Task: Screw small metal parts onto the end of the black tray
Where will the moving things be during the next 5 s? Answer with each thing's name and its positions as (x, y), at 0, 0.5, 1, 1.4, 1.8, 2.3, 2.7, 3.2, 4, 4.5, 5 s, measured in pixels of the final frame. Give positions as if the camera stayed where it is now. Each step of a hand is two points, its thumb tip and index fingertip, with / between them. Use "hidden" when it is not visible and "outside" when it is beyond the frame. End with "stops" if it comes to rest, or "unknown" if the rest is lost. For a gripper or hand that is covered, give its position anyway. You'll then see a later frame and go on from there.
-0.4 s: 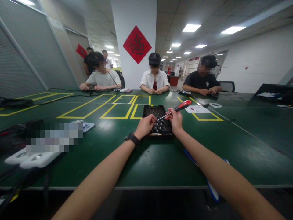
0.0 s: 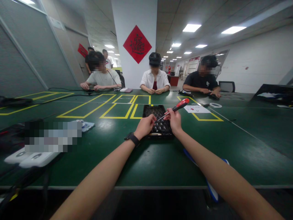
left hand: (153, 124)/(156, 121) (157, 126)/(155, 121) (161, 119)/(160, 128) (161, 122)/(161, 131) (162, 122)/(160, 132) (162, 122)/(160, 131) (162, 123)/(161, 132) (161, 121)/(160, 128) (162, 121)/(160, 132) (161, 121)/(160, 132) (148, 114)/(147, 116)

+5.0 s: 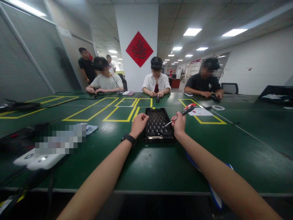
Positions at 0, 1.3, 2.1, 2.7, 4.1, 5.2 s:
red and black screwdriver: hidden (175, 111) (171, 109) stops
left hand: (149, 117)/(148, 119) (144, 120)/(145, 118) (163, 128)/(163, 128) (163, 130)/(161, 130) stops

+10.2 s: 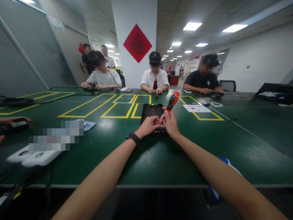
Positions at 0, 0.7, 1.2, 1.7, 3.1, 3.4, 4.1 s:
red and black screwdriver: (170, 106) (169, 105) (169, 106) (169, 105) (168, 106) (168, 105) (130, 111)
left hand: (163, 127)/(160, 125) (164, 126)/(161, 125) (162, 125)/(163, 127) (163, 125)/(160, 126) (164, 126)/(159, 125) (161, 123)/(162, 126) (134, 116)/(136, 118)
right hand: (167, 112)/(163, 109) (167, 111)/(164, 109) (166, 111)/(163, 109) (169, 111)/(164, 109) (166, 111)/(164, 111) (168, 111)/(163, 109) (178, 109)/(172, 113)

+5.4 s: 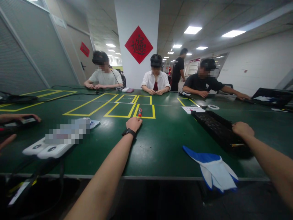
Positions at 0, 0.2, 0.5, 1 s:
black plastic tray: (217, 127) (218, 128) (220, 129) (224, 131)

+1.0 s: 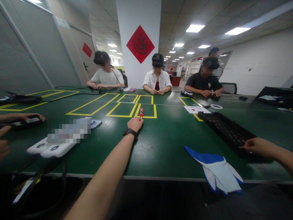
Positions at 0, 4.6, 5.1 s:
right hand: (236, 137)/(242, 144) (251, 145)/(256, 147) (245, 139)/(247, 142)

